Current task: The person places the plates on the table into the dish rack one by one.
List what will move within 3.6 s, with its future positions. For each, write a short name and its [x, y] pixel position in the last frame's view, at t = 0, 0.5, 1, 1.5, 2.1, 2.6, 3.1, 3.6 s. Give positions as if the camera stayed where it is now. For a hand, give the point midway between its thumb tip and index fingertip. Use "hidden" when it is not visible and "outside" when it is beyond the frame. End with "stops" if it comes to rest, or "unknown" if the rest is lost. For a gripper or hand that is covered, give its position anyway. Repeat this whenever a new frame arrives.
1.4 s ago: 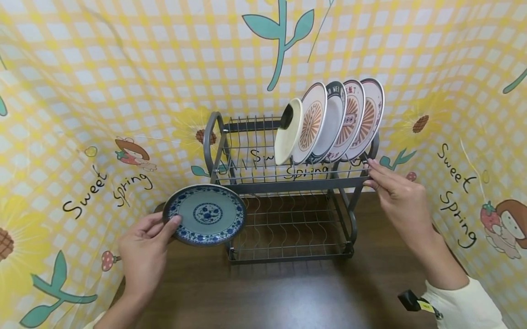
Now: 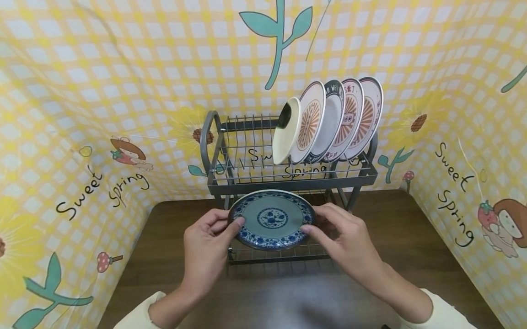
blue floral patterned plate: [272, 219] [283, 216] [302, 175] [303, 123] [277, 106] [268, 114] [266, 127] [266, 129]
left hand: [235, 217] [233, 202] [223, 171] [227, 174] stops
right hand: [294, 221] [308, 218] [329, 189] [327, 149] [290, 123] [268, 114] [261, 119] [262, 123]

